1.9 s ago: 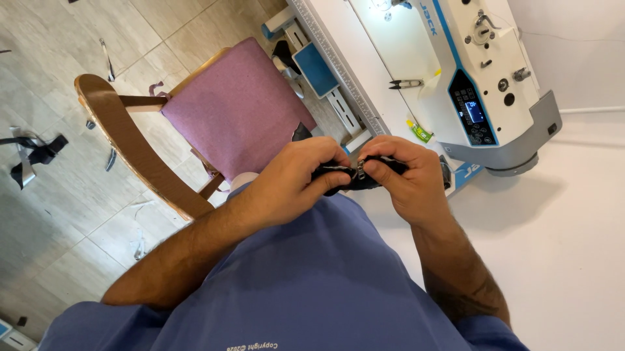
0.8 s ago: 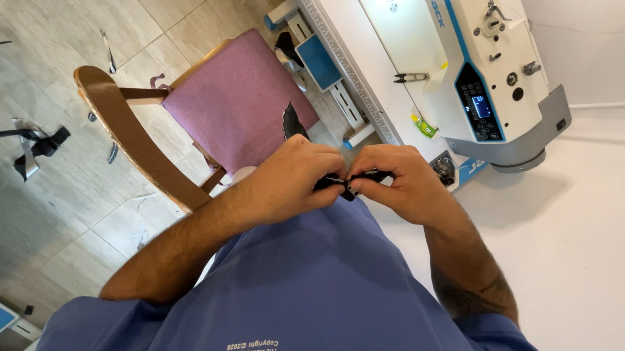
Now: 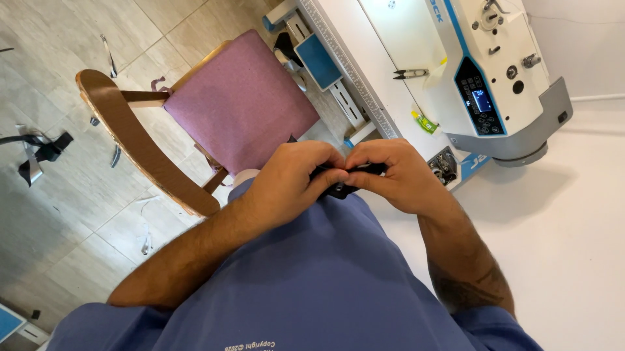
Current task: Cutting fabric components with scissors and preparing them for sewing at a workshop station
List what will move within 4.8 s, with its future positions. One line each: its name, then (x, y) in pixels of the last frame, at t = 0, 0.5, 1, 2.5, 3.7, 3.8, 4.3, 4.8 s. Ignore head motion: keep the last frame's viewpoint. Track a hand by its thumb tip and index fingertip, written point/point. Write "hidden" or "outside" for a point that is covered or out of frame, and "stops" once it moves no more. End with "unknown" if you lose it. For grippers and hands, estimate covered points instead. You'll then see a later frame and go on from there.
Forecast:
black quilted zipper panel: (344, 182) hidden (324, 180) (273, 152) (248, 189) (225, 211) (76, 304) outside
left hand: (348, 173)/(343, 170) (339, 154)/(337, 156) (342, 149)/(341, 150) (307, 115)/(276, 58) (280, 219)/(275, 197) (271, 226)/(262, 210) (176, 271)/(163, 256) (21, 336)/(19, 319)
right hand: (342, 179)/(341, 175) (327, 189)/(352, 159) (333, 166)/(344, 167) (336, 135)/(337, 138) (328, 109)/(330, 86) (310, 111)/(307, 90) (199, 129)/(206, 123) (90, 163)/(99, 160)

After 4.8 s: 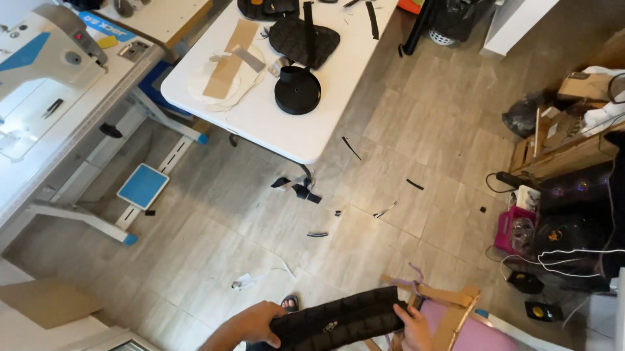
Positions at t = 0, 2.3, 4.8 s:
black quilted zipper panel: (334, 322) outside (533, 154)
left hand: (278, 345)/(282, 328) outside (547, 149)/(551, 151)
right hand: (396, 302)/(398, 306) outside unknown

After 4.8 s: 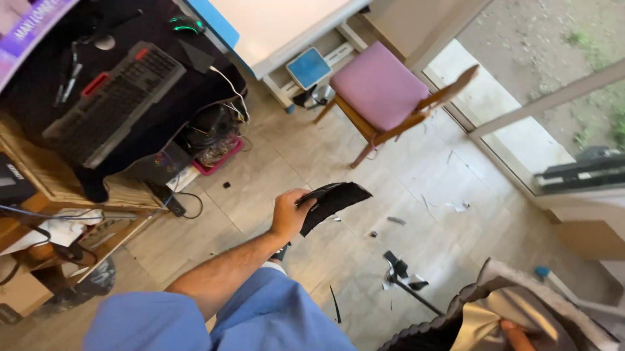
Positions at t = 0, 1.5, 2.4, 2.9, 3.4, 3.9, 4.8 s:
black quilted zipper panel: (332, 201) outside outside (269, 19) outside outside outside
left hand: (315, 201)/(313, 197) outside outside outside outside outside outside

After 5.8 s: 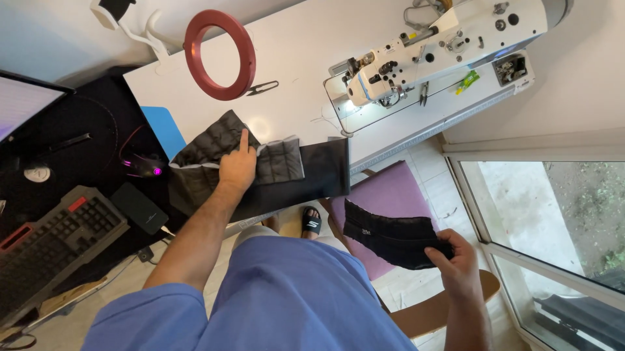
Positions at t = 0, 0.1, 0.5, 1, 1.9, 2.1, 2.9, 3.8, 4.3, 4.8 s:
black quilted zipper panel: (393, 237) (393, 238) (365, 235) (345, 220) (346, 184) (357, 176) (346, 204) (277, 184) (281, 174) (282, 169)
gray quilted padded strip: (220, 156) (221, 155) (219, 183) (196, 145) (187, 149) (182, 152) (177, 164) (177, 164) (169, 150) (217, 153)
black lining fabric piece: (273, 190) (273, 190) (273, 190) (273, 190) (286, 159) (272, 155) stops
left hand: (248, 161)/(250, 152) (253, 155)/(259, 139) (289, 190)/(287, 160) (255, 144)/(257, 140) (281, 195)/(277, 162) (276, 188)/(270, 156) (312, 217)/(321, 223) (228, 182)/(229, 173) (217, 144)/(217, 149) (214, 162)/(218, 159)
right hand: (428, 251)/(431, 245) (423, 249)/(426, 245) (370, 240)/(367, 231) (352, 223)/(349, 215) (364, 171)/(362, 169) (378, 167)/(380, 164) (403, 174)/(404, 168) (342, 156)/(343, 152) (343, 156)/(345, 154) (338, 136)/(339, 127)

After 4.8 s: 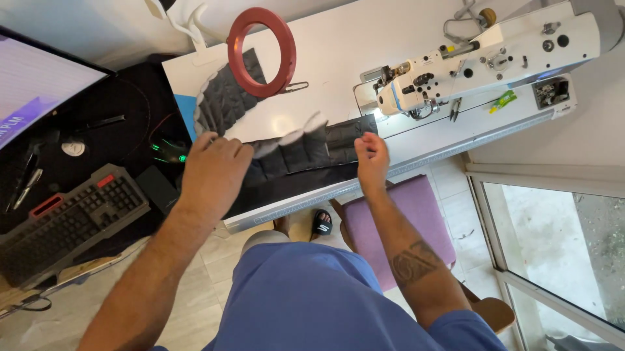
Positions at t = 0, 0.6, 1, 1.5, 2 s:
gray quilted padded strip: (249, 151) (349, 246) (404, 269) (321, 220) (265, 162)
left hand: (241, 158)/(245, 155) (294, 248)/(293, 241) (359, 264)/(358, 228) (269, 208)/(253, 207) (288, 173)/(283, 137)
right hand: (364, 146)/(365, 137) (421, 201)/(428, 201) (420, 249)/(423, 241) (385, 173)/(388, 169) (390, 203)/(397, 204)

